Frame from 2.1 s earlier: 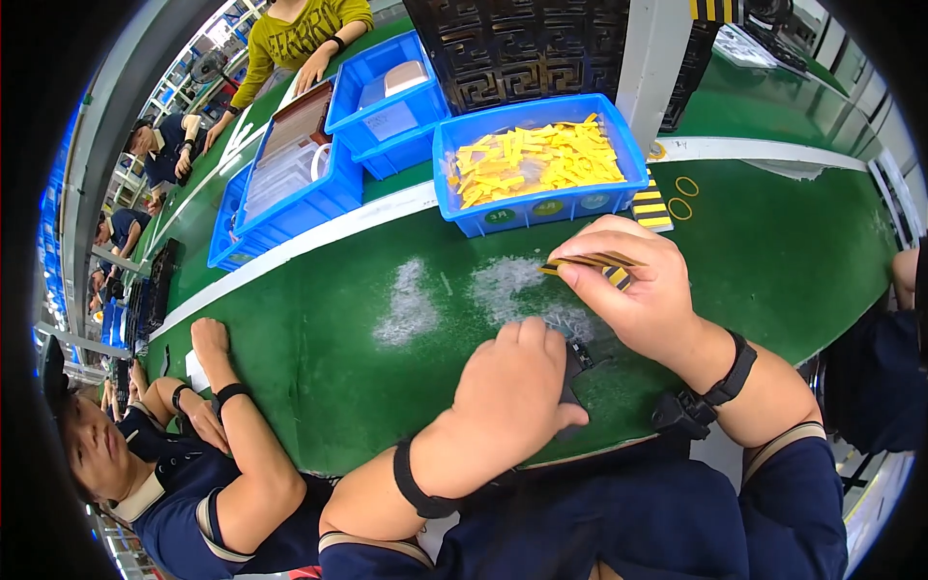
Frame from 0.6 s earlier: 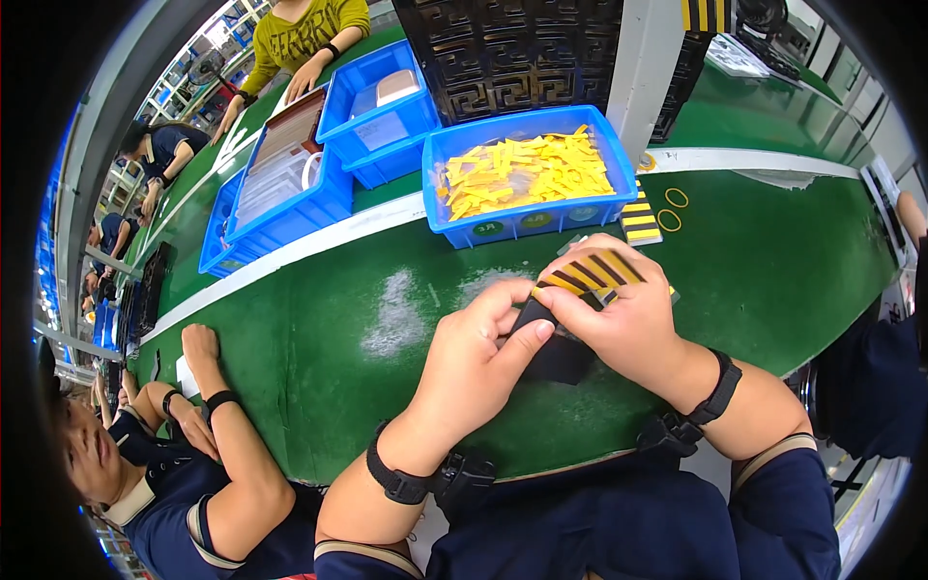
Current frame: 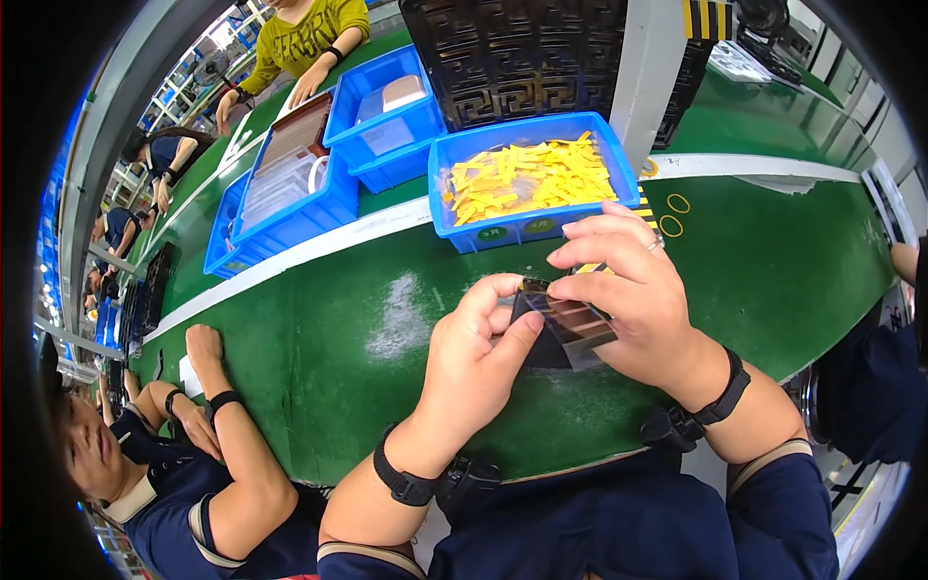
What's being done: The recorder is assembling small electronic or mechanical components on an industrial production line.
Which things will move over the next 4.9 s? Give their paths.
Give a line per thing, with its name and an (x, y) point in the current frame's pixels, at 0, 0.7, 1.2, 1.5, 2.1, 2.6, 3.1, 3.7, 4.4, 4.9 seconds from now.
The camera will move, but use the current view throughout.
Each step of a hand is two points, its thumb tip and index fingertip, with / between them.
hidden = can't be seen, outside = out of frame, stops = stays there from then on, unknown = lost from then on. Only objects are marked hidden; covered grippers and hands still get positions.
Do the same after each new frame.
black L-shaped plastic part: (542, 333) (534, 321) (549, 332) (547, 324) (532, 314) (504, 321) (527, 352) (552, 352) (545, 349) (545, 348)
clear sheet of yellow and black adhesive strips: (571, 322) (579, 349) (579, 306) (597, 263) (575, 296) (559, 281) (545, 301) stops
left hand: (539, 316)/(530, 291) (526, 314)/(522, 279) (546, 323)/(538, 277) (531, 309)/(530, 278) (521, 305)/(510, 275) (468, 279)/(482, 270) (505, 303)/(520, 301) (542, 320)/(535, 298) (537, 320)/(532, 286) (534, 318)/(528, 282)
right hand: (572, 299)/(575, 288) (560, 327)/(562, 315) (560, 313)/(569, 300) (576, 278)/(580, 261) (565, 278)/(574, 268) (570, 319)/(578, 295) (576, 285)/(570, 271) (567, 305)/(569, 292) (557, 300)/(545, 302) (546, 303)/(542, 304)

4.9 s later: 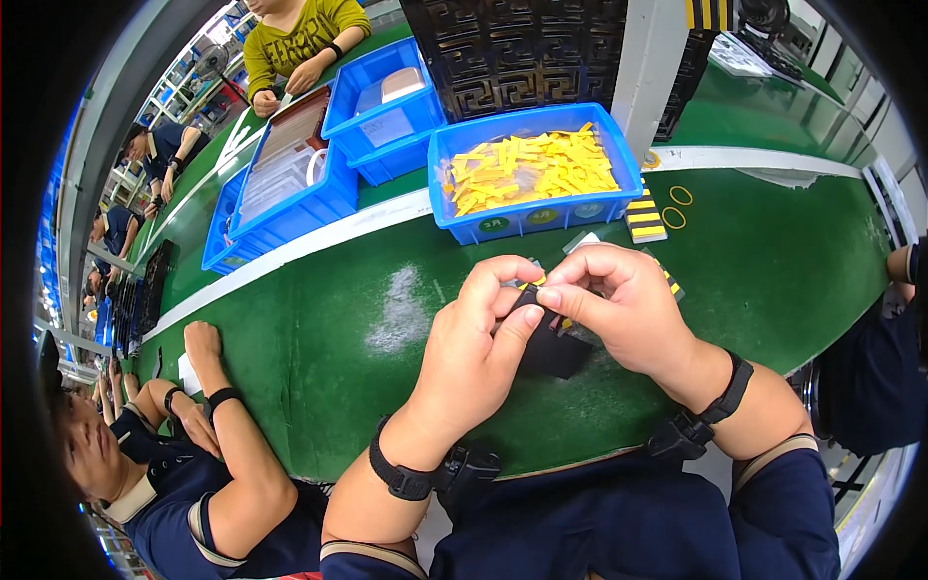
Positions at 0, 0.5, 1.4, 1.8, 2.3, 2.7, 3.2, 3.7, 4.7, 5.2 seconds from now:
black L-shaped plastic part: (548, 339) (555, 347) (547, 309) (555, 336) (551, 372) (492, 354) (547, 341) (544, 339) (325, 305) (327, 303)
clear sheet of yellow and black adhesive strips: (561, 319) (561, 319) (561, 319) (561, 319) (561, 319) (561, 319) (561, 319) (561, 319) (561, 319) (551, 298)
left hand: (536, 309)/(530, 273) (540, 315)/(537, 278) (528, 295)/(523, 273) (535, 304)/(532, 287) (542, 317)/(553, 306) (499, 293)/(537, 281) (525, 303)/(519, 259) (534, 319)/(528, 283) (300, 270)/(287, 256) (512, 316)/(507, 297)
right hand: (549, 293)/(545, 295) (565, 302)/(564, 297) (553, 302)/(562, 289) (558, 311)/(571, 302) (558, 323)/(569, 311) (559, 307)/(560, 297) (561, 295)/(558, 286) (561, 304)/(564, 301) (558, 314)/(534, 282) (565, 297)/(544, 265)

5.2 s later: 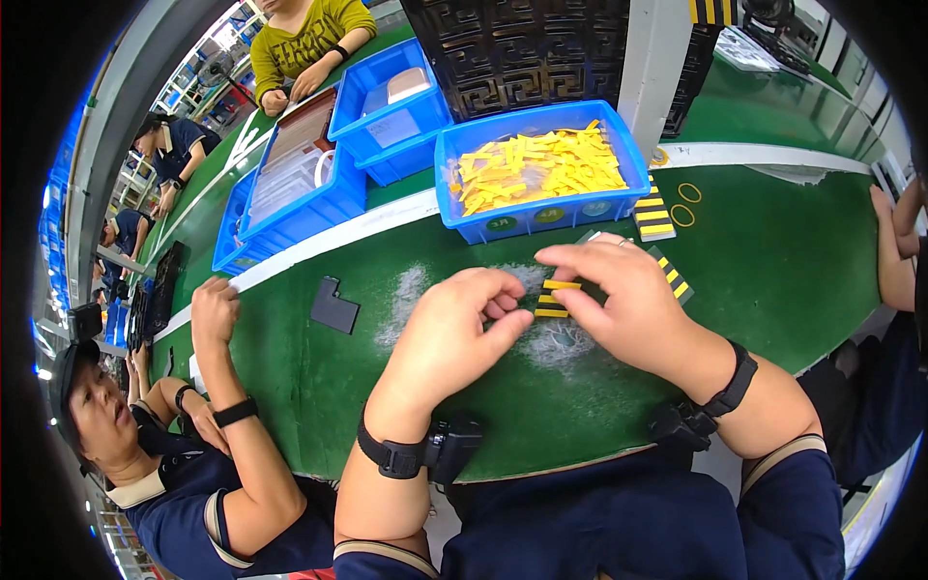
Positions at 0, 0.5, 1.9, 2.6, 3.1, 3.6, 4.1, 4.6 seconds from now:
clear sheet of yellow and black adhesive strips: (557, 297) (531, 248) (578, 257) (579, 275) (580, 293) (571, 291) (579, 273) (568, 256)
left hand: (519, 315)/(514, 296) (513, 290)/(508, 273) (439, 266)/(438, 257) (84, 270)/(74, 228) unknown
right hand: (572, 296)/(551, 264) (562, 273)/(561, 242) (557, 275)/(547, 255) (547, 280)/(542, 266) (547, 290)/(538, 279) (540, 291)/(534, 278) (544, 271)/(539, 260) (553, 265)/(544, 216)

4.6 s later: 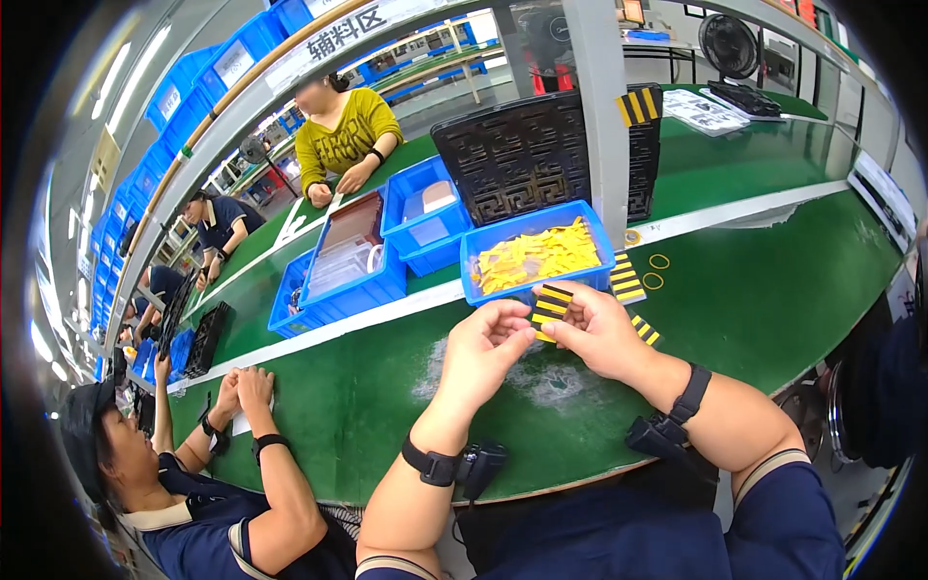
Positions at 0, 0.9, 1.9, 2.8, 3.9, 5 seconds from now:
clear sheet of yellow and black adhesive strips: (550, 313) (614, 364) (626, 376) stops
left hand: (528, 335)/(523, 315) (605, 367)/(603, 360) (622, 394)/(621, 390) (619, 398)/(618, 392) (620, 411)/(629, 363) (610, 415)/(620, 365)
right hand: (548, 328)/(540, 293) (563, 502)/(539, 504) (576, 488)/(544, 491) (574, 493)/(540, 473) (573, 496)/(550, 486) (576, 573)/(558, 556)

